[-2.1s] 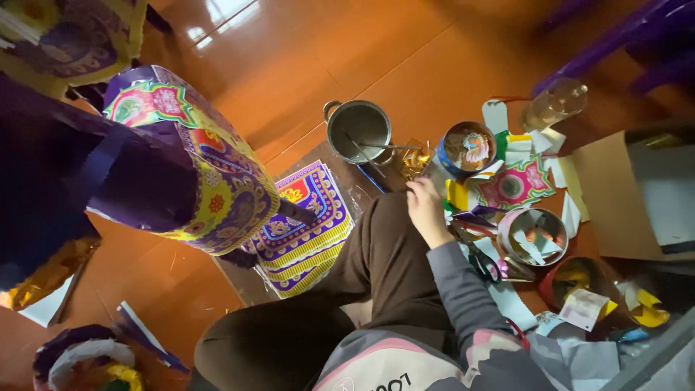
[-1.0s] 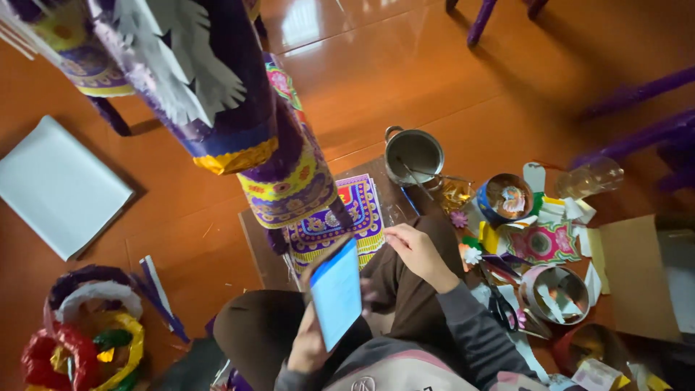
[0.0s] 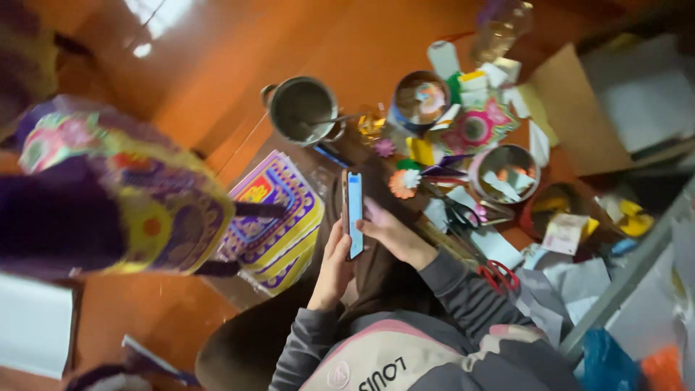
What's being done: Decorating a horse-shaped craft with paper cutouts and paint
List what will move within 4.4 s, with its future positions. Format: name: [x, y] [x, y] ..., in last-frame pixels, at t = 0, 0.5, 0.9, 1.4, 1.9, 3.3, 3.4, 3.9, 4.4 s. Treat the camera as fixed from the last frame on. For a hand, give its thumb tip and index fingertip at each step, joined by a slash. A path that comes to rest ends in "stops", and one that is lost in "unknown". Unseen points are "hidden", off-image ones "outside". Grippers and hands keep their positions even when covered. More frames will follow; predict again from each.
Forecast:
black smartphone: [353, 214] [399, 202] [458, 180] [540, 174] [541, 184] stops
left hand: [348, 236]/[351, 216] [403, 221]/[403, 205] [425, 230]/[419, 206] [414, 225]/[418, 214] [416, 222]/[421, 213] [297, 252]/[299, 251] [279, 269]/[284, 274] [128, 334]/[107, 329] outside
right hand: [346, 221]/[349, 190] [396, 201]/[406, 184] [446, 183]/[464, 173] [519, 181]/[569, 170] [451, 194]/[455, 201] [387, 172]/[387, 169] [413, 164]/[412, 158] [275, 176]/[268, 175] outside

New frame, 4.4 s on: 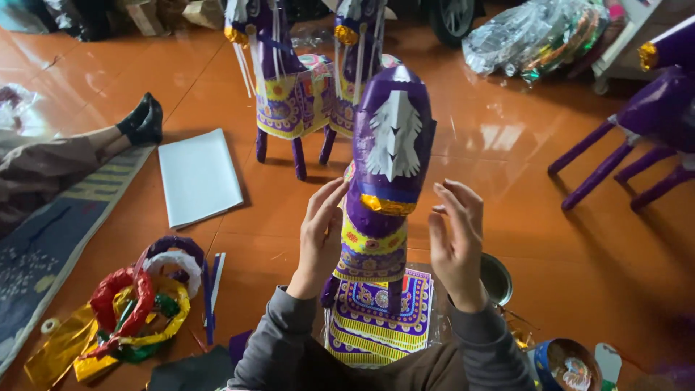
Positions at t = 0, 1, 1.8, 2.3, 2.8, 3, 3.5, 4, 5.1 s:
left hand: [334, 210]/[348, 185] [442, 339]/[459, 336] outside stops
right hand: [435, 213]/[436, 187] outside outside outside outside outside outside outside outside

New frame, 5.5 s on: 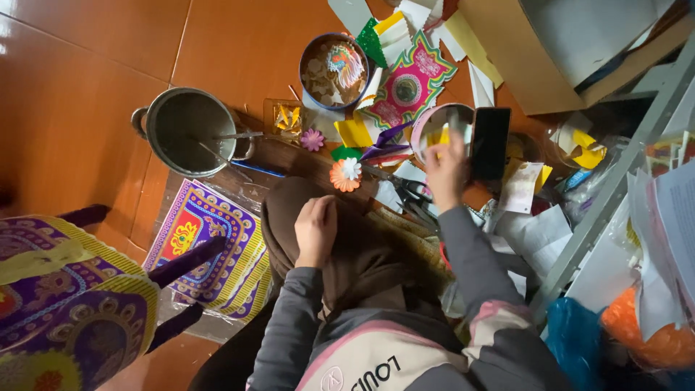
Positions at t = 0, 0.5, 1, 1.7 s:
small round paper cutout: hidden [360, 205] [338, 207] [334, 198]
left hand: [333, 203]/[335, 197] [358, 199]/[357, 197] [334, 204]/[330, 204] [338, 204]/[340, 200]
right hand: [422, 154]/[425, 154] [369, 212]/[361, 208] [430, 162]/[440, 137] [445, 139]/[439, 115]

